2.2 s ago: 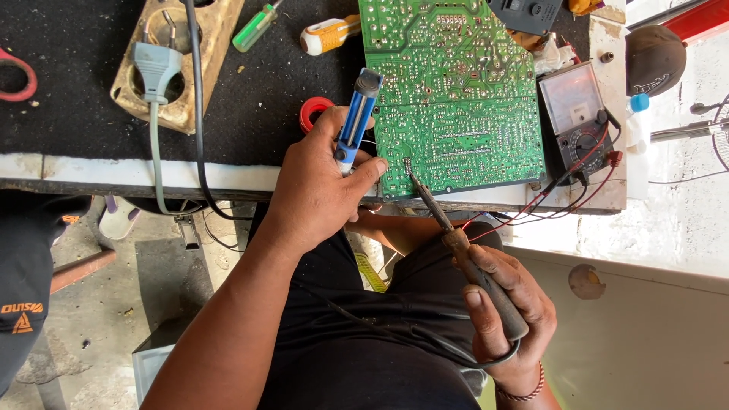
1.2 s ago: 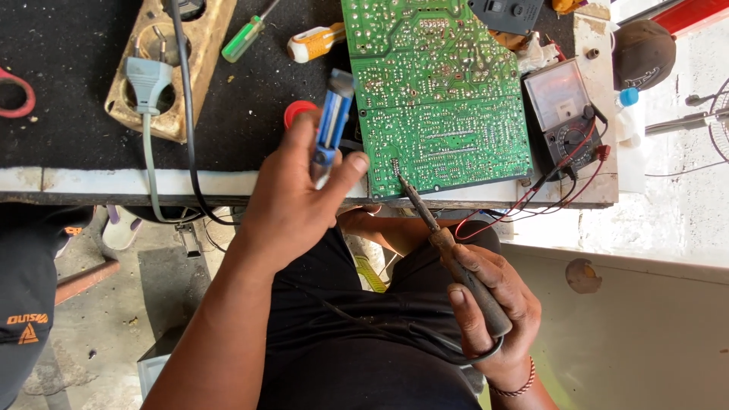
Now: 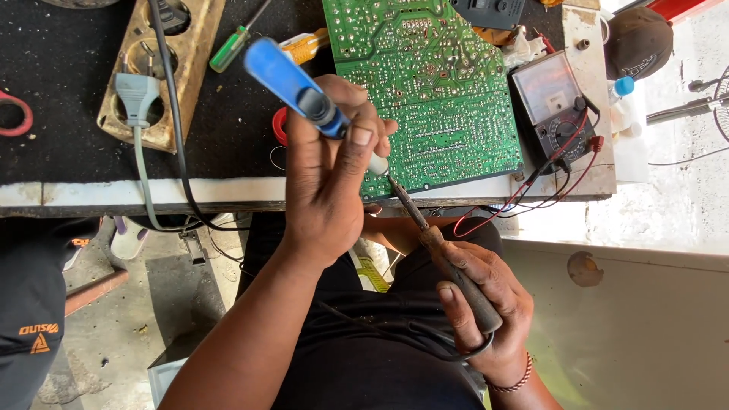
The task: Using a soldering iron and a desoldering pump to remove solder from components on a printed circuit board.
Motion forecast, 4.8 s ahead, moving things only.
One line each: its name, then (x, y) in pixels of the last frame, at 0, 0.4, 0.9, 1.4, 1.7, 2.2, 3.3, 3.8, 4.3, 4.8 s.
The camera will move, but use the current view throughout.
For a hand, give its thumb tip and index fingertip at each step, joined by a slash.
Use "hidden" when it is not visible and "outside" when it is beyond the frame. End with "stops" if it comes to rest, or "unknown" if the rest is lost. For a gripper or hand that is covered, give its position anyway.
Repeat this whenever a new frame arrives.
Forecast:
soldering iron: (437, 244) (438, 245) (437, 246) (430, 247) (426, 248) (450, 253) (440, 245) (435, 247) stops
blue and silver desoldering pump: (321, 112) (346, 111) (364, 116) (390, 141) (407, 160) (338, 100) (335, 134) stops
left hand: (365, 133)/(364, 106) (385, 139)/(384, 100) (402, 143)/(402, 102) (416, 170)/(423, 140) (423, 185)/(431, 156) (375, 123)/(382, 86) (362, 161)/(347, 152) (361, 161)/(352, 147) (362, 163)/(350, 160) (362, 163)/(350, 160)
right hand: (445, 288)/(447, 251) (445, 288)/(446, 253) (444, 288)/(446, 251) (437, 288)/(438, 253) (431, 288)/(432, 253) (458, 295)/(460, 262) (451, 286)/(453, 248) (442, 289)/(448, 255) stops

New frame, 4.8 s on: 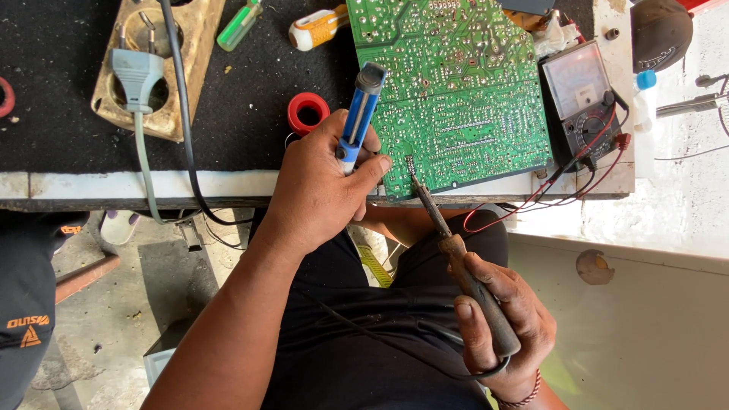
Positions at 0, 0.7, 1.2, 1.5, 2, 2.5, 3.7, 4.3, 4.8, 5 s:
soldering iron: (458, 254) (459, 253) (460, 253) (458, 253) (451, 256) (471, 256) (464, 251) (475, 241) (469, 239) (467, 242)
right hand: (464, 300)/(472, 261) (467, 299)/(473, 260) (469, 299)/(475, 260) (465, 298)/(473, 260) (454, 300)/(465, 268) (479, 306)/(490, 266) (477, 292)/(484, 258) (487, 285)/(499, 247) (482, 281)/(487, 248) (481, 286)/(489, 251)

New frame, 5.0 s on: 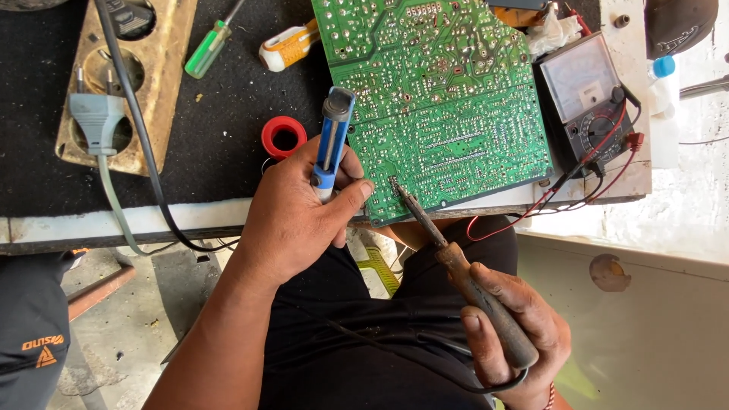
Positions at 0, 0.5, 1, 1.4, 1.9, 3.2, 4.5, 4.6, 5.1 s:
soldering iron: (458, 264) (463, 261) (457, 258) (457, 257) (459, 256) (456, 259) (515, 257) (519, 262) (496, 272)
blue and silver desoldering pump: (330, 148) (331, 148) (332, 149) (335, 153) (277, 130) (336, 103) (354, 209) (351, 211) (191, 157)
left hand: (368, 184)/(356, 184) (369, 185)/(357, 183) (369, 185)/(358, 182) (366, 183)/(360, 178) (314, 164)/(332, 117) (391, 131)/(389, 99) (310, 168)/(342, 158) (304, 170)/(338, 159) (188, 141)/(202, 109)
right hand: (473, 313)/(482, 274) (474, 311)/(484, 272) (472, 305)/(471, 272) (468, 307)/(471, 275) (467, 307)/(472, 274) (464, 310)/(471, 276) (447, 300)/(504, 310) (452, 302)/(508, 318) (483, 334)/(494, 295)

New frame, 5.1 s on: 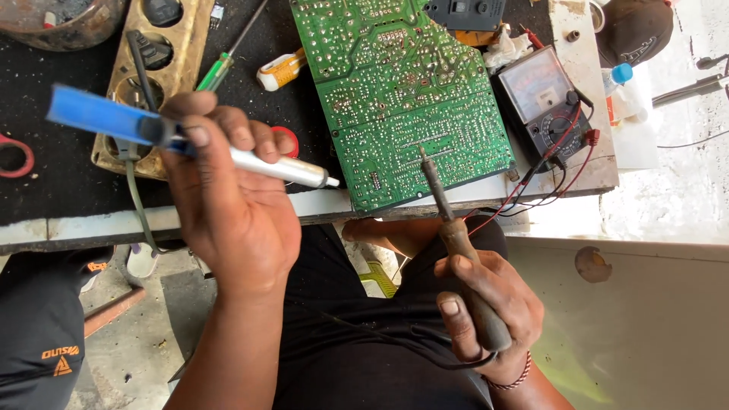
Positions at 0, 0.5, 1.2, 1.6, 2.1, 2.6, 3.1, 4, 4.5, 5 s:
soldering iron: (458, 244) (433, 240) (432, 236) (433, 236) (431, 236) (428, 237) (431, 238) (442, 240) (439, 238) (439, 234)
blue and silver desoldering pump: (199, 142) (270, 112) (268, 113) (299, 112) (324, 115) (328, 125) (296, 115) (214, 145) (210, 117) (230, 113)
left hand: (197, 129)/(208, 107) (297, 115)/(292, 82) (296, 120)/(292, 82) (338, 126)/(337, 82) (365, 134)/(362, 95) (369, 150)/(367, 107) (336, 127)/(337, 103) (124, 116)/(251, 172) (178, 105)/(229, 87) (256, 114)/(248, 74)
right hand: (450, 299)/(457, 263) (442, 279)/(448, 239) (443, 276)/(444, 237) (444, 272)/(443, 235) (444, 274)/(442, 234) (437, 276)/(437, 239) (442, 280)/(444, 238) (454, 280)/(455, 237) (453, 279)/(453, 236) (455, 274)/(452, 233)

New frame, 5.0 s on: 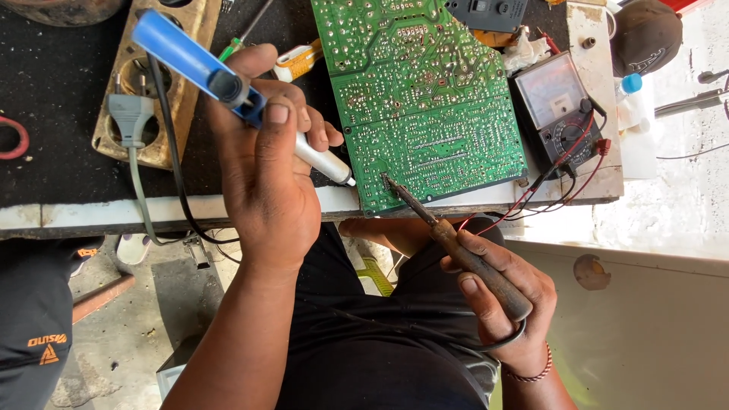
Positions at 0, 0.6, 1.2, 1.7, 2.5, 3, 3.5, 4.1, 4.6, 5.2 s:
soldering iron: (451, 238) (449, 238) (450, 237) (449, 238) (441, 242) (471, 243) (474, 239) (459, 239) (462, 232) (476, 229)
blue and silver desoldering pump: (251, 104) (317, 101) (328, 105) (344, 112) (346, 133) (278, 97) (220, 141) (307, 145) (317, 140) (319, 147)
green circuit board: (419, 107) (419, 107) (419, 107) (419, 107) (419, 107) (419, 107) (419, 107) (419, 107) (419, 103) (418, 90)
left hand: (279, 106)/(271, 62) (354, 116)/(346, 63) (366, 122)/(361, 72) (385, 138)/(380, 87) (385, 160)/(388, 122) (288, 96)/(281, 41) (144, 93)/(258, 149) (346, 144)/(333, 135) (360, 166)/(340, 118) (359, 172)/(335, 114)
right hand: (466, 279)/(464, 238) (464, 278)/(461, 239) (465, 276)/(461, 241) (463, 277)/(459, 240) (453, 280)/(448, 244) (487, 287)/(487, 241) (487, 283)/(491, 239) (478, 280)/(473, 236) (485, 271)/(480, 231) (497, 270)/(497, 238)

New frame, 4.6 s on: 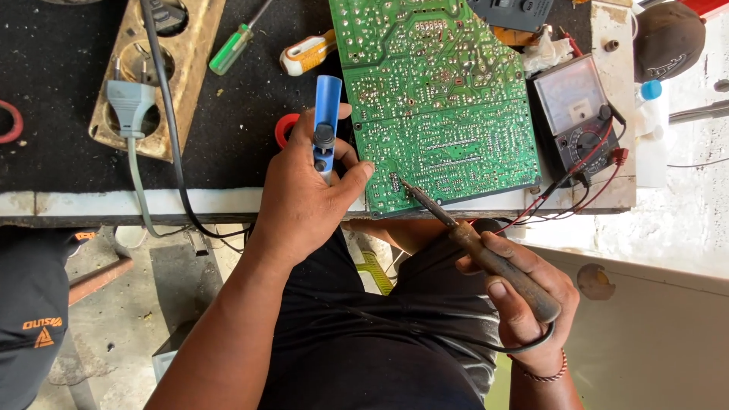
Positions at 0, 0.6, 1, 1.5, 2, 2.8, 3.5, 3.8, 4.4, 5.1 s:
soldering iron: (470, 240) (485, 237) (472, 238) (469, 238) (473, 239) (478, 231) (478, 236) (477, 236) (469, 242) (463, 248)
blue and silver desoldering pump: (325, 137) (327, 144) (326, 145) (328, 146) (338, 146) (348, 148) (345, 148) (339, 146) (339, 147) (287, 100)
green circuit board: (437, 107) (436, 90) (433, 87) (432, 92) (430, 94) (433, 98) (434, 99) (435, 99) (436, 101) (433, 91)
left hand: (368, 166)/(350, 115) (367, 172)/(345, 110) (366, 173)/(346, 111) (365, 173)/(343, 125) (366, 171)/(350, 113) (370, 179)/(358, 119) (366, 179)/(356, 121) (368, 179)/(359, 122) (367, 179)/(361, 121) (318, 113)/(328, 75)
right hand: (492, 282)/(488, 239) (504, 281)/(506, 247) (493, 280)/(492, 245) (491, 278)/(491, 244) (494, 280)/(497, 245) (504, 270)/(503, 232) (502, 276)/(502, 239) (502, 275)/(502, 233) (489, 282)/(493, 241) (480, 290)/(488, 253)

